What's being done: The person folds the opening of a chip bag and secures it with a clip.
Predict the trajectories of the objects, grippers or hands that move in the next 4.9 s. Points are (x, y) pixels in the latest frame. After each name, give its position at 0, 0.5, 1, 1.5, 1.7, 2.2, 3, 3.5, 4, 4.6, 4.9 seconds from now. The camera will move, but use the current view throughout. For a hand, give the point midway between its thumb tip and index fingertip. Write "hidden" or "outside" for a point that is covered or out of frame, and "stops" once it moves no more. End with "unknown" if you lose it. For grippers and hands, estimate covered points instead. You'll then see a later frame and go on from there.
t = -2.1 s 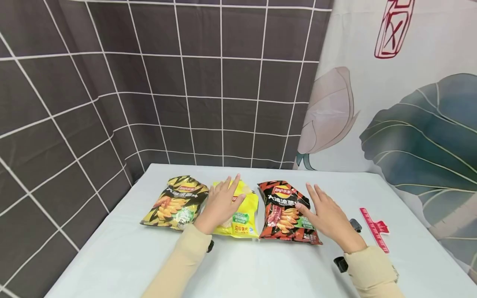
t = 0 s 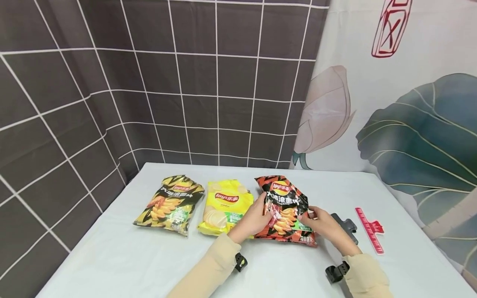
red and black chip bag: (284, 210) (286, 207) (281, 210) (275, 216) (268, 218) (253, 220) (251, 223) stops
left hand: (271, 201) (273, 200) (267, 205) (258, 213) (251, 214) (239, 216) (236, 212) (227, 192) (237, 177) (255, 181) (261, 183)
right hand: (308, 213) (312, 211) (308, 217) (299, 224) (292, 226) (277, 227) (274, 230) (276, 220) (280, 211) stops

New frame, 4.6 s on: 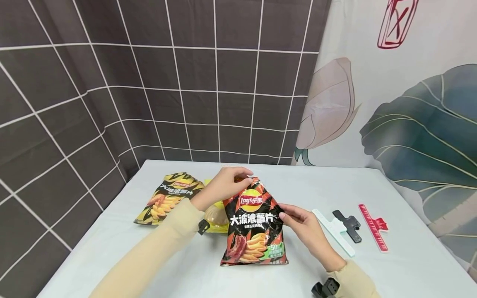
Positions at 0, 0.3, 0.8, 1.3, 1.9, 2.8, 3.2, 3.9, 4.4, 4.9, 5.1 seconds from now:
left hand: (256, 179) (262, 181) (262, 184) (261, 184) (256, 188) stops
right hand: (282, 211) (282, 212) (282, 213) (281, 213) (280, 216) (279, 218) (279, 220) (279, 219) (280, 219) (294, 214) (305, 212)

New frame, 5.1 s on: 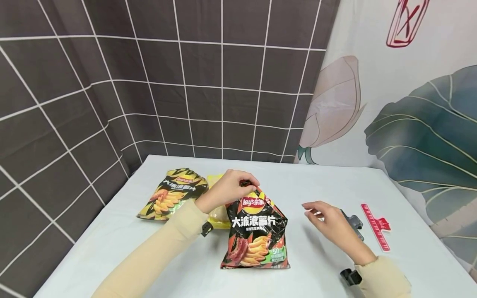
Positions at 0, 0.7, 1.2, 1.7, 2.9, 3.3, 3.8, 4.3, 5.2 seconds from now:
mint green bag clip: (338, 229) (338, 229) (336, 230) (336, 230) (336, 230) (334, 227) (322, 214) (308, 206) (284, 201)
right hand: (308, 211) (335, 216) (341, 222) (342, 223) (340, 220) (336, 217) (325, 204) (313, 196) (291, 190)

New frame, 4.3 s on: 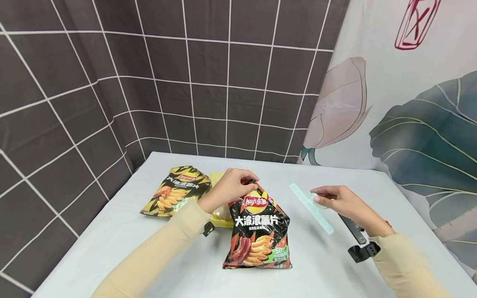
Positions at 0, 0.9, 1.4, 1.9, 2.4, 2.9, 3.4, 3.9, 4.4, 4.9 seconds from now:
red and black chip bag: (257, 224) (257, 225) (258, 225) (257, 227) (258, 230) (257, 232) (257, 232) (258, 233) stops
mint green bag clip: (313, 207) (289, 201) (282, 200) (278, 203) (274, 205) (271, 206) (271, 206) (275, 208) (277, 208) (278, 209)
left hand: (262, 184) (262, 184) (261, 185) (262, 185) (261, 187) (260, 189) (259, 188) (250, 185) (239, 186) (240, 196)
right hand: (317, 197) (295, 191) (287, 191) (283, 192) (278, 193) (276, 194) (275, 195) (278, 196) (282, 196) (286, 205)

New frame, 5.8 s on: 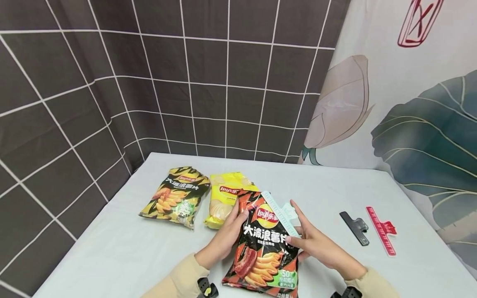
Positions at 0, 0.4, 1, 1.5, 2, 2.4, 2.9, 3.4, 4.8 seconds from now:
red and black chip bag: (265, 243) (276, 238) (291, 223) (297, 215) (300, 212) stops
mint green bag clip: (282, 215) (293, 210) (303, 195) (304, 187) (308, 186) (306, 188) (305, 190) (305, 190) hidden
left hand: (247, 203) (258, 198) (271, 188) (275, 184) (280, 188) (282, 192) (282, 194) (284, 197) (261, 186)
right hand: (293, 218) (303, 213) (313, 203) (314, 199) (317, 197) (317, 199) (316, 202) (320, 200) (299, 174)

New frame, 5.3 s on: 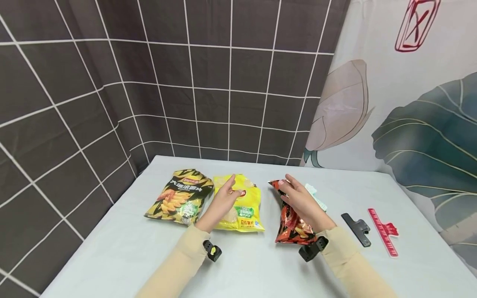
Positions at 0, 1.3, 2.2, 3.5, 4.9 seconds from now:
yellow chip bag: (236, 203) (236, 203) (236, 203) (240, 202) (258, 220)
left hand: (240, 182) (219, 188) (220, 193) (223, 191) (246, 209)
right hand: (287, 179) (262, 197) (255, 204) (258, 205) (279, 227)

